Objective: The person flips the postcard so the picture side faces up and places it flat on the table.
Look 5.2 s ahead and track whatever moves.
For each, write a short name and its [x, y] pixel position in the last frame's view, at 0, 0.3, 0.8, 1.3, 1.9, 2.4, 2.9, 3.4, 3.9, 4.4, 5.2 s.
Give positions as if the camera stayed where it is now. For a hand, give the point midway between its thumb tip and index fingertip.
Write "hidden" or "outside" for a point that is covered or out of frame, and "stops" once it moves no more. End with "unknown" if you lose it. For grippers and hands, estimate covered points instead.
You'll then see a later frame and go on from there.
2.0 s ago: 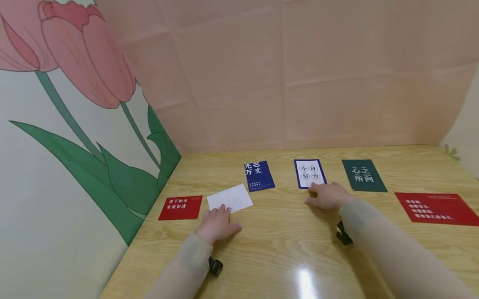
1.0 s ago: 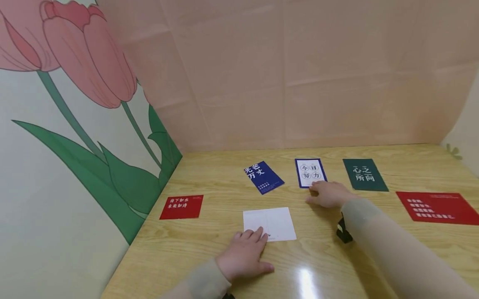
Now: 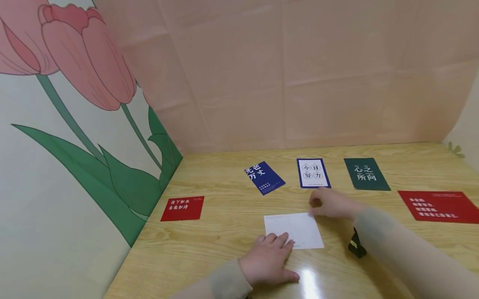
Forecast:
white postcard with green-striped printed front: [293, 231] [296, 231] [297, 231] [297, 231] [297, 231] [297, 231] [297, 231] [297, 230] [297, 230] [297, 229] [296, 218]
left hand: [307, 260] [308, 259] [309, 256] [289, 231] [286, 225] [286, 226] [286, 225] [286, 225] [284, 225] [284, 223] [281, 211]
right hand: [317, 209] [318, 221] [318, 226] [317, 225] [318, 225] [319, 225] [319, 225] [319, 224] [319, 225] [320, 223] [325, 209]

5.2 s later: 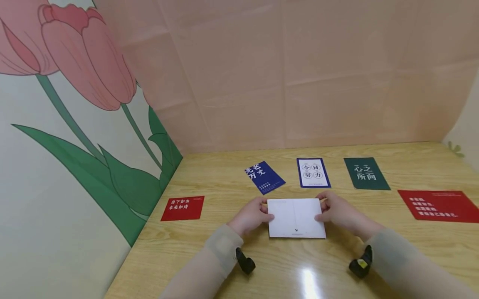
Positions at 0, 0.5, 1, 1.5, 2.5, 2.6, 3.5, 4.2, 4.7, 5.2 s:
white postcard with green-striped printed front: [296, 218] [295, 212] [297, 207] [298, 205] [298, 204] [298, 205] [296, 210] [295, 221] [295, 223] [295, 225]
right hand: [325, 209] [326, 207] [327, 208] [331, 200] [329, 197] [329, 197] [326, 203] [322, 213] [321, 216] [321, 222]

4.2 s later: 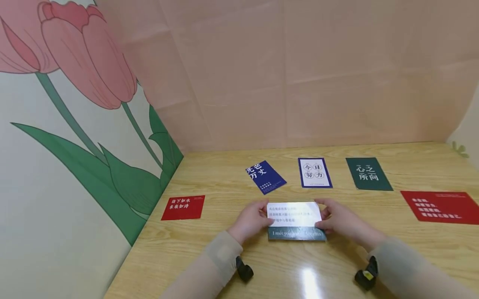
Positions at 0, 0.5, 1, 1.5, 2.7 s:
white postcard with green-striped printed front: [296, 221] [296, 224] [296, 226] [296, 227] [294, 205]
left hand: [280, 211] [280, 215] [282, 217] [310, 243] [314, 230]
right hand: [323, 213] [323, 217] [323, 222] [323, 229] [318, 214]

